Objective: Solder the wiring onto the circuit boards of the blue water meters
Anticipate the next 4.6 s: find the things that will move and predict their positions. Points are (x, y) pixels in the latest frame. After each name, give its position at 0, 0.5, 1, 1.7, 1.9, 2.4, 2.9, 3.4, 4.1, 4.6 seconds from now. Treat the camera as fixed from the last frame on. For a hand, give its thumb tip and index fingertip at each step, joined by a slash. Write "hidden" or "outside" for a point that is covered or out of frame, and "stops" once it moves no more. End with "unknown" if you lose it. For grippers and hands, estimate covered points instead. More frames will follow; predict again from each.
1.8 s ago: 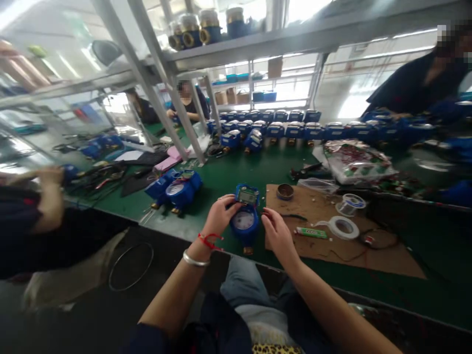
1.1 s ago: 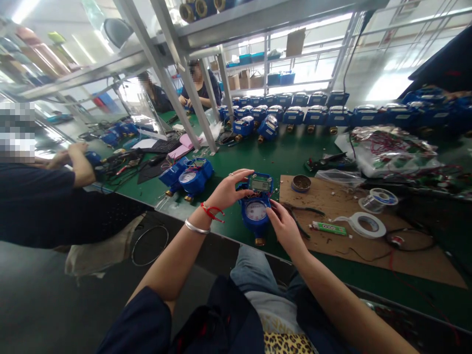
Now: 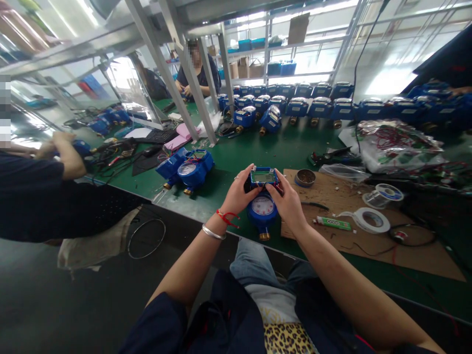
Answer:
left hand: (261, 188)/(255, 165) (261, 189)/(255, 165) (261, 188)/(255, 166) (259, 191)/(256, 167) (257, 191)/(253, 167) (259, 213)/(260, 181) (295, 227)/(326, 216) (336, 274)/(342, 230) (346, 286)/(342, 229) (350, 286)/(344, 228)
right hand: (268, 186)/(275, 169) (268, 186)/(275, 169) (268, 192)/(275, 170) (269, 192)/(278, 172) (270, 194)/(277, 173) (280, 196)/(289, 173) (330, 235)/(330, 213) (326, 248)/(341, 220) stops

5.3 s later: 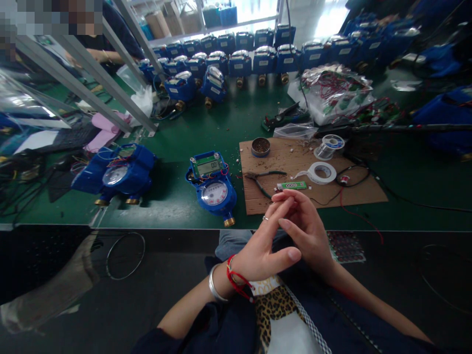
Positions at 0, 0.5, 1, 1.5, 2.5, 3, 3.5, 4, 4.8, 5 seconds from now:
left hand: (303, 260)/(292, 198) (309, 263)/(294, 199) (320, 273)/(300, 201) (323, 273)/(299, 200) (319, 272)/(298, 200) (320, 271)/(298, 201) (250, 241)/(244, 198) (193, 206)/(185, 184) (199, 184)/(198, 177) (201, 182)/(200, 177)
right hand: (281, 220)/(286, 193) (284, 220)/(287, 194) (287, 221)/(289, 196) (288, 222)/(290, 196) (287, 221)/(288, 196) (287, 220)/(287, 196) (258, 195)/(257, 170) (216, 180)/(209, 147) (202, 173)/(214, 154) (200, 174)/(213, 155)

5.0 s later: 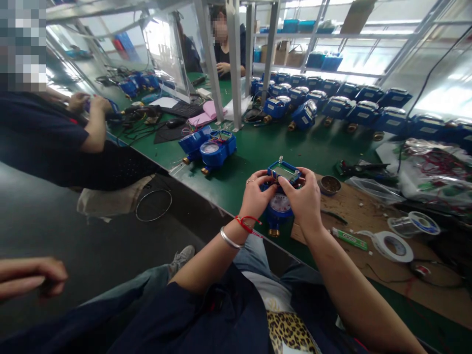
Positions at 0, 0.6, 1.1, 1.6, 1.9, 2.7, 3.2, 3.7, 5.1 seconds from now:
left hand: (276, 185)/(277, 181) (275, 187)/(274, 186) (271, 183)/(275, 184) (267, 202)/(273, 188) (272, 224)/(283, 201) (287, 230)/(292, 207) (293, 236)/(298, 212) (302, 246)/(316, 221) unknown
right hand: (281, 179)/(296, 170) (280, 180)/(295, 169) (283, 180)/(295, 169) (286, 184)/(303, 167) (286, 209)/(290, 187) (284, 231)/(273, 219) (293, 239)/(282, 231) (303, 242)/(296, 229) (320, 274)/(324, 264)

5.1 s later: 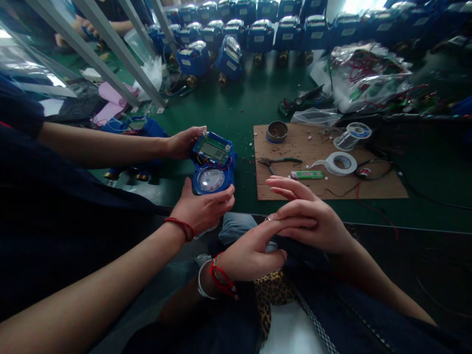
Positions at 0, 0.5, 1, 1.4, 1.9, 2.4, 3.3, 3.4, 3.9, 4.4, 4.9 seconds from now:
small dark-handled cutting pliers: (275, 165) (275, 165) (275, 165) (275, 165) (265, 176) (260, 175) (258, 213) (258, 214) (258, 212) (257, 211) (274, 187)
right hand: (278, 232)/(276, 222) (282, 233)/(277, 223) (281, 187)/(279, 165) (276, 174)/(279, 155) (276, 171)/(269, 180) (252, 194)/(263, 170) (263, 223)/(247, 202) (263, 221)/(247, 201) (264, 221)/(248, 202) (265, 221)/(248, 201) (275, 201)/(266, 177)

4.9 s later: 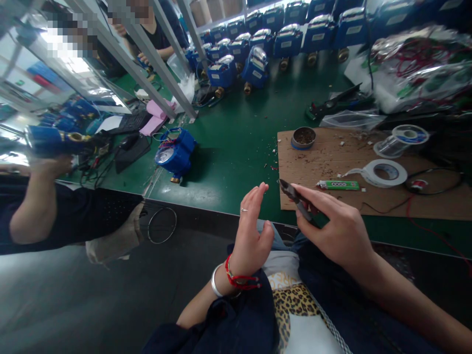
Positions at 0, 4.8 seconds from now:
small dark-handled cutting pliers: (300, 202) (297, 184)
left hand: (268, 223)/(264, 187) (217, 189)/(215, 179)
right hand: (300, 213)/(291, 188) (349, 161)/(332, 166)

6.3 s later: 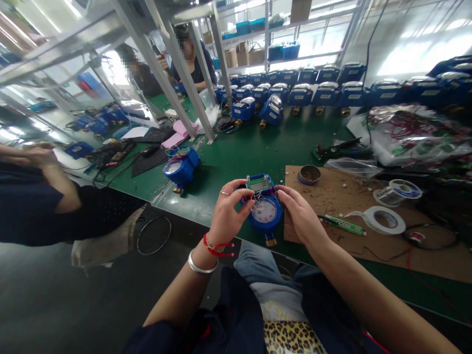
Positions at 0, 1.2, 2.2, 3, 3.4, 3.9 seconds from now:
small dark-handled cutting pliers: (307, 220) (307, 220) (298, 220) (306, 197) (266, 206) (266, 207)
right hand: (280, 192)/(276, 187) (309, 222)/(306, 204) (296, 232)/(298, 211) (309, 207)/(303, 192) (275, 213)/(270, 202) (273, 214)/(267, 204)

